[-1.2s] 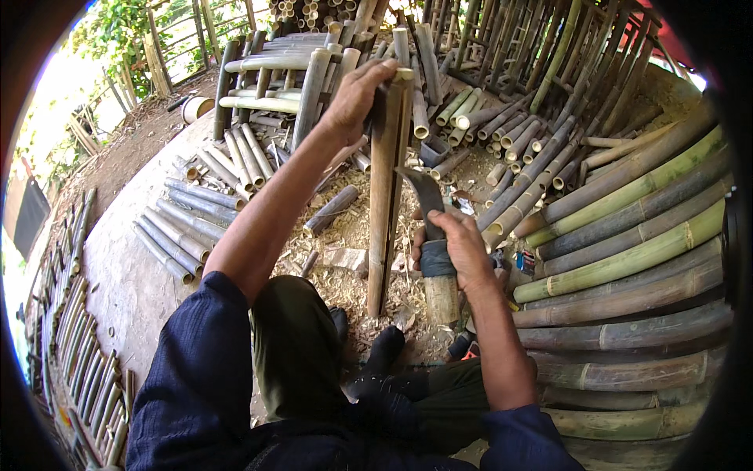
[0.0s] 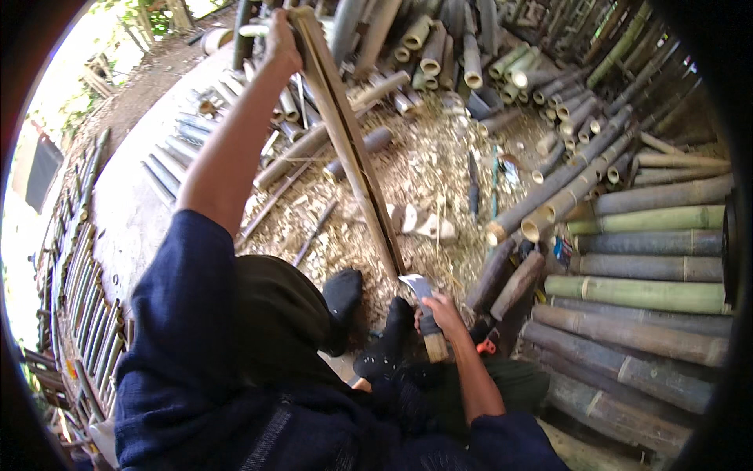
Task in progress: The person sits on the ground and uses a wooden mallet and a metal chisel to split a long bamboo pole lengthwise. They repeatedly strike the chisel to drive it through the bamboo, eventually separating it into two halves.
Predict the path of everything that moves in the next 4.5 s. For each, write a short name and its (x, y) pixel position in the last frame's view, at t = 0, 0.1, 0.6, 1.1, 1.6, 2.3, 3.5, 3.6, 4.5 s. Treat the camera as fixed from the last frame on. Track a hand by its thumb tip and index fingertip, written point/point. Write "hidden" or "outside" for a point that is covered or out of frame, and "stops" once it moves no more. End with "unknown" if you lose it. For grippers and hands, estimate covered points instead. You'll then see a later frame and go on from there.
split tan bamboo pole: (351, 151) (355, 145) (444, 166) (441, 162) (391, 148) (357, 148) (653, 385) (649, 428) outside
curved machete with wooden handle: (428, 313) (433, 304) (579, 174) (541, 184) (433, 244) (437, 305) (446, 292) stops
left hand: (287, 10)/(316, 17) (299, 1)/(315, 7) outside/(477, 1) outside/(482, 4) outside outside/(306, 6) (294, 186)/(285, 169) (277, 166)/(272, 158) (396, 58)/(401, 68)
right hand: (425, 301)/(417, 301) (428, 286)/(420, 285) (569, 192)/(579, 107) (540, 188)/(535, 110) (439, 241)/(427, 209) (435, 304)/(426, 282) (593, 415)/(606, 402) (588, 449)/(602, 433) outside

